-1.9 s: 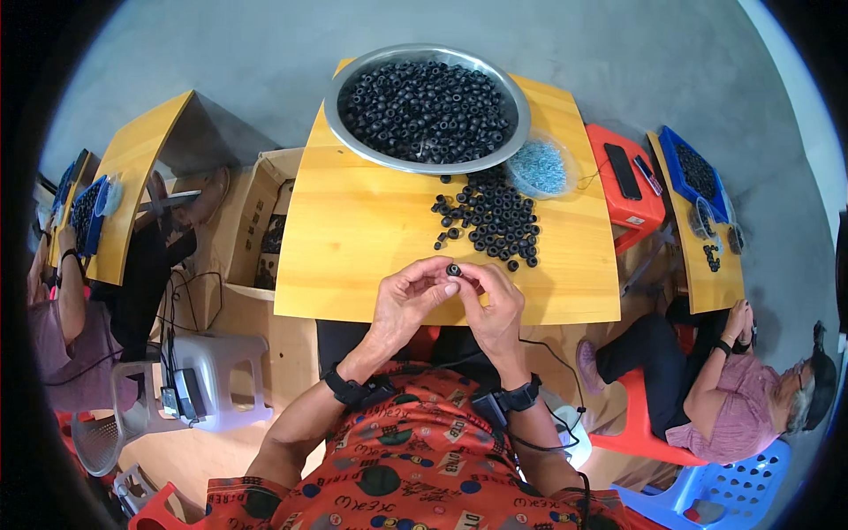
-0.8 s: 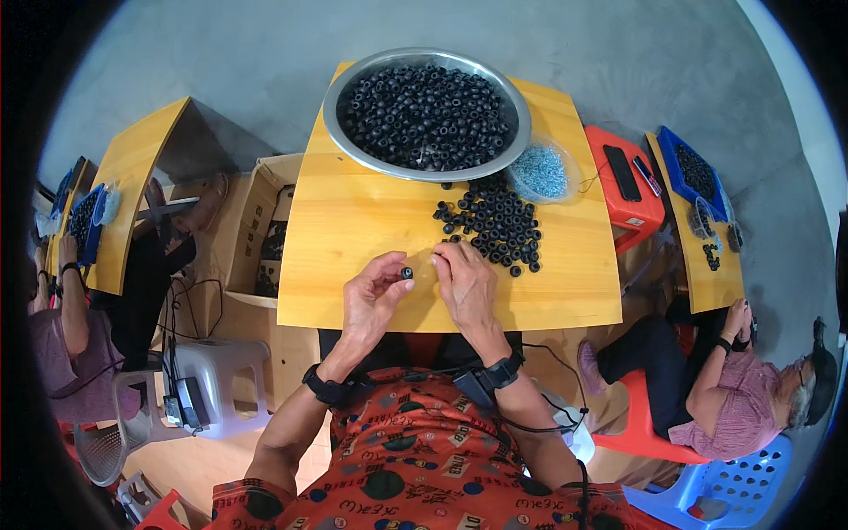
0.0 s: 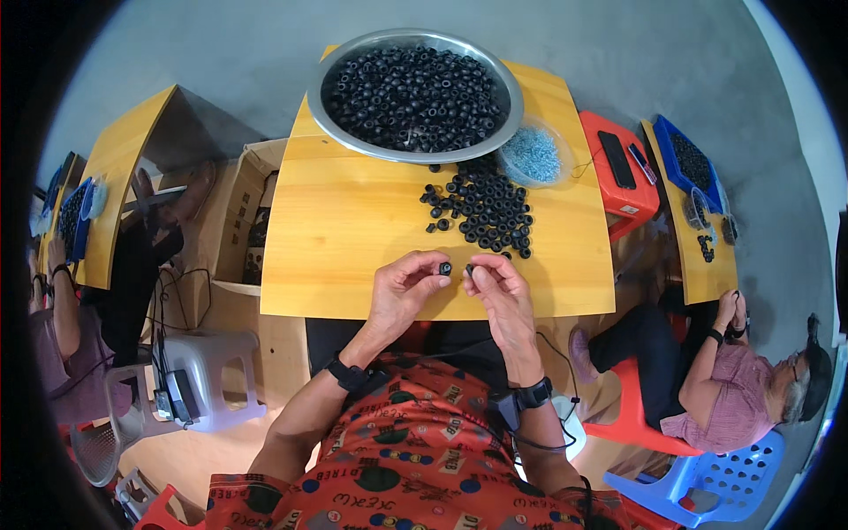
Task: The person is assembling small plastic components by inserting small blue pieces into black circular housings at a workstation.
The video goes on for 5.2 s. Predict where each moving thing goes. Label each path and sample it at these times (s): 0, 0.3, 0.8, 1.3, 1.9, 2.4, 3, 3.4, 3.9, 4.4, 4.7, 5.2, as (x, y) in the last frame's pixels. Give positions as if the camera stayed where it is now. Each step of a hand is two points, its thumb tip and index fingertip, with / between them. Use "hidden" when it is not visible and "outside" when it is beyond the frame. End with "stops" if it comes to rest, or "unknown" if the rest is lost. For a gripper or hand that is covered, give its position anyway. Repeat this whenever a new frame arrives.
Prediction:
black round plastic housing: (445, 268) (444, 269) (446, 271) (445, 276) (447, 278) (449, 282) (445, 290) (442, 276) (222, 244) hidden hidden hidden
black round plastic housing: (443, 224) (443, 224) (443, 224) (443, 224) (443, 224) (443, 224) (443, 224) (443, 224) (443, 224) (443, 224) (441, 224) (424, 225)
left hand: (441, 282)/(443, 261) (442, 286)/(445, 266) (445, 287)/(448, 265) (442, 288)/(448, 268) (444, 288)/(450, 271) (447, 293)/(455, 276) (443, 296)/(453, 281) (440, 288)/(445, 270) (205, 245)/(211, 236) (417, 245)/(416, 229) (435, 237)/(437, 218) (420, 237)/(418, 218)
right hand: (475, 273)/(467, 260) (472, 275)/(464, 266) (463, 274)/(459, 268) (455, 275)/(454, 271) (457, 276)/(455, 263) (456, 283)/(449, 259) (449, 287)/(447, 269) (463, 269)/(447, 259) (464, 274)/(454, 272) (468, 279)/(457, 277) (467, 281)/(456, 277) (542, 231)/(536, 225)

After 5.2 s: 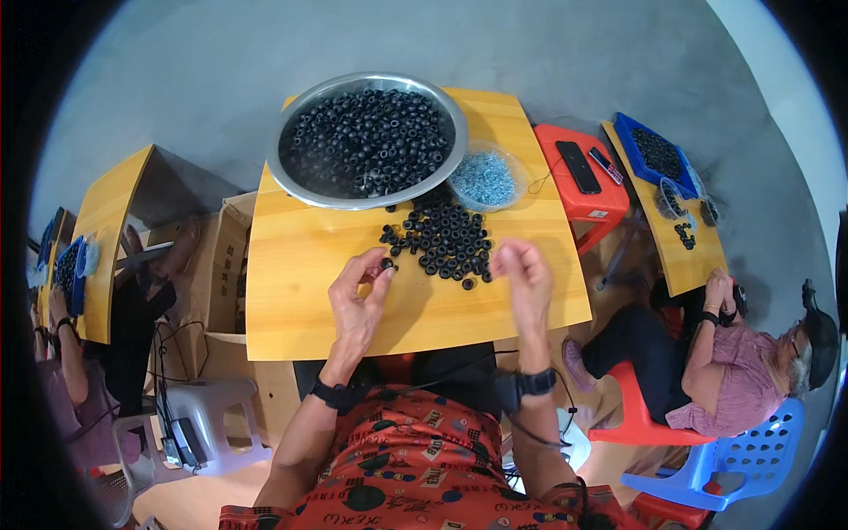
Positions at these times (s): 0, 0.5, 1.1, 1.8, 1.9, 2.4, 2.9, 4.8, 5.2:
black round plastic housing: (386, 264) (384, 280) stops
bunch of small light-blue springs: hidden hidden hidden hidden hidden (491, 172) (525, 224) (491, 244) (487, 243)
left hand: (386, 274)/(382, 257) (385, 292)/(385, 278) stops
right hand: (503, 253)/(497, 248) (479, 196)/(476, 169) (476, 204)/(465, 181) (471, 202)/(470, 181) (465, 201)/(467, 180) (477, 186)/(476, 165) (518, 239)/(518, 217) (501, 238)/(504, 230) (493, 235)/(494, 227)

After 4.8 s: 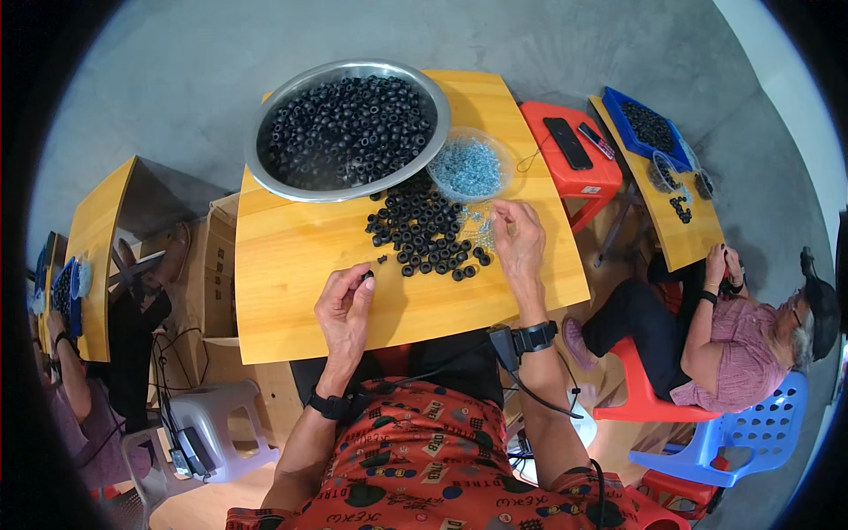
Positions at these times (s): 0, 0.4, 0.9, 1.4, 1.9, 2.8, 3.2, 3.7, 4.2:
black round plastic housing: (367, 276) (367, 275) (367, 273) (367, 276) (365, 276) (365, 273) (373, 279) (381, 295) hidden
small light-blue spring: hidden hidden hidden hidden (475, 252) (398, 283) (396, 283) hidden hidden
left hand: (369, 286)/(367, 272) (369, 286)/(367, 273) (368, 284)/(367, 270) (369, 287)/(368, 273) (369, 286)/(365, 270) (364, 286)/(361, 266) (373, 291)/(371, 274) (382, 304)/(386, 289) (378, 306)/(379, 291)
right hand: (490, 220)/(492, 213) (481, 218)/(482, 210) (554, 269)/(561, 257) (504, 244)/(508, 226) (480, 263)/(481, 247) (401, 288)/(400, 279) (400, 288)/(400, 278) (399, 299)/(394, 288) (388, 316)/(377, 295)

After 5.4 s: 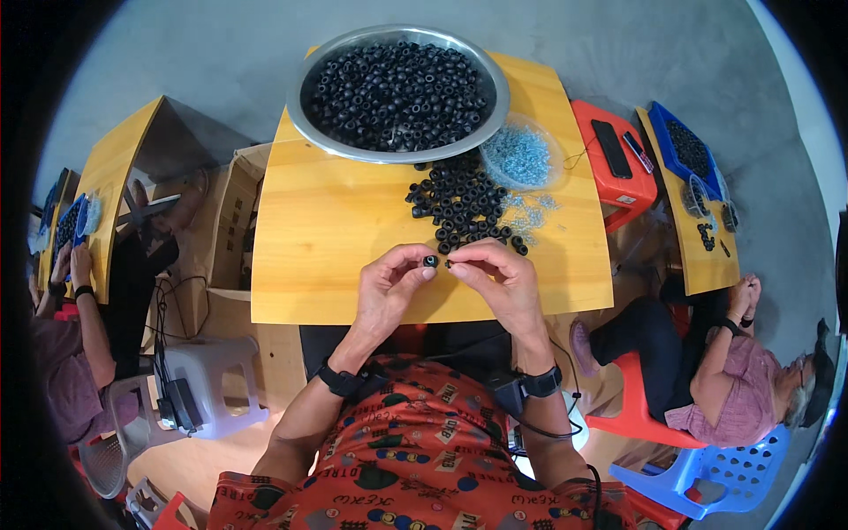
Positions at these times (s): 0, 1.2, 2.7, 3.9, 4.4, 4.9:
black round plastic housing: (431, 261) (438, 270) (432, 264) (432, 270) (431, 279) (430, 285)
left hand: (429, 272)/(432, 259) (436, 282)/(439, 266) (434, 279)/(432, 261) (430, 283)/(432, 268) (431, 292)/(432, 273) (432, 293)/(433, 278)
right hand: (455, 272)/(452, 258) (447, 266)/(448, 267) (443, 260)/(441, 266) (448, 265)/(444, 271) (447, 273)/(435, 270) (447, 275)/(427, 263)

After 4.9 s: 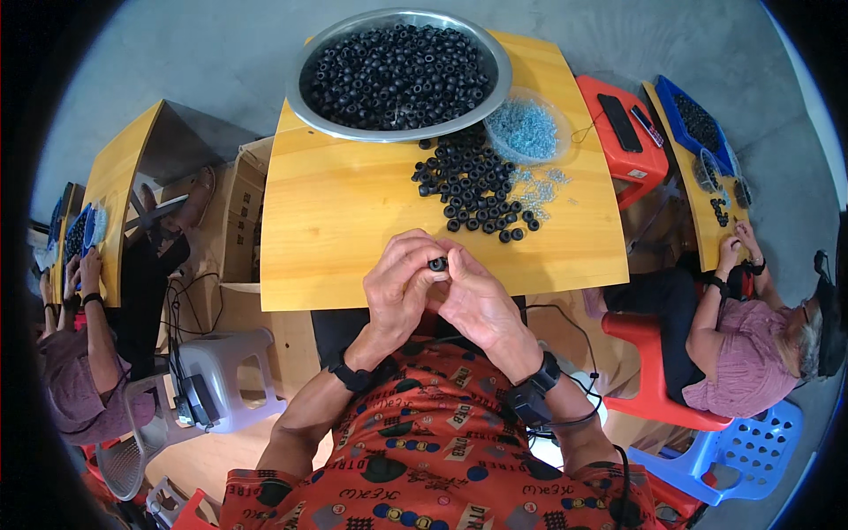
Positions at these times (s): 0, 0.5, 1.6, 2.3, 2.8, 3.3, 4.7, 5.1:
black round plastic housing: (437, 264) (435, 261) (431, 276) (430, 280) (386, 240) (243, 233) hidden hidden
left hand: (439, 272)/(440, 256) (431, 272)/(432, 255) (429, 285)/(431, 266) (428, 289)/(433, 273) (391, 253)/(384, 232) (238, 244)/(232, 229) (417, 214)/(423, 191) (429, 222)/(439, 201)
right hand: (454, 253)/(434, 242) (451, 255)/(446, 264) (448, 268)/(437, 270) (448, 270)/(432, 266) (413, 281)/(413, 277) (427, 276)/(426, 277) (494, 250)/(491, 249) (510, 243)/(511, 239)

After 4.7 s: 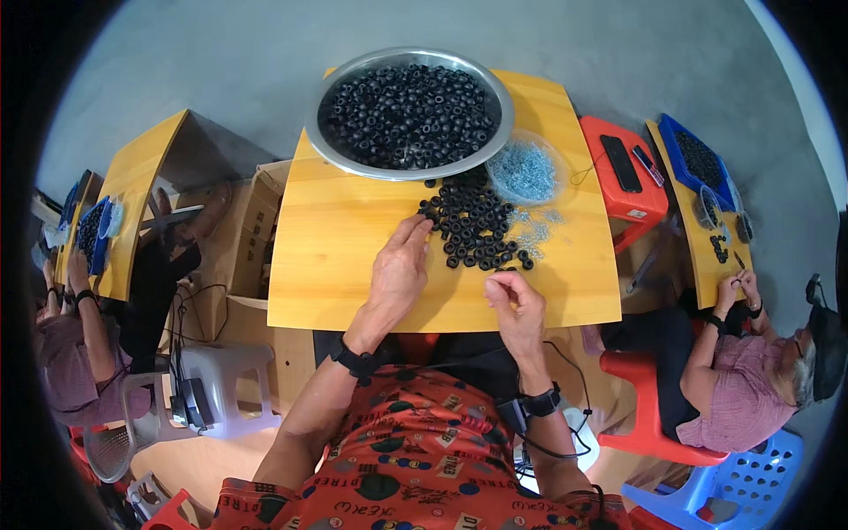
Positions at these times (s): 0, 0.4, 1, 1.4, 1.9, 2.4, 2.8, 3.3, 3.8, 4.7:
black round plastic housing: hidden hidden (427, 245) (416, 244) (417, 240) (412, 256) (425, 264) (433, 277) (432, 289) (414, 267)
left hand: (419, 247)/(425, 227) (429, 256)/(439, 236) (426, 256)/(430, 238) (415, 256)/(418, 242) (412, 249)/(413, 236) (400, 264)/(409, 249) (423, 276)/(422, 256) (432, 289)/(433, 273) (432, 298)/(434, 282) (413, 278)/(412, 266)
right hand: (488, 285)/(486, 284) (504, 279)/(505, 275) (487, 293)/(489, 291) (563, 268)/(568, 260) (567, 252)/(570, 246) (438, 280)/(438, 272) (448, 286)/(448, 277) (449, 286)/(450, 279) (447, 297)/(445, 287) (451, 244)/(451, 236)

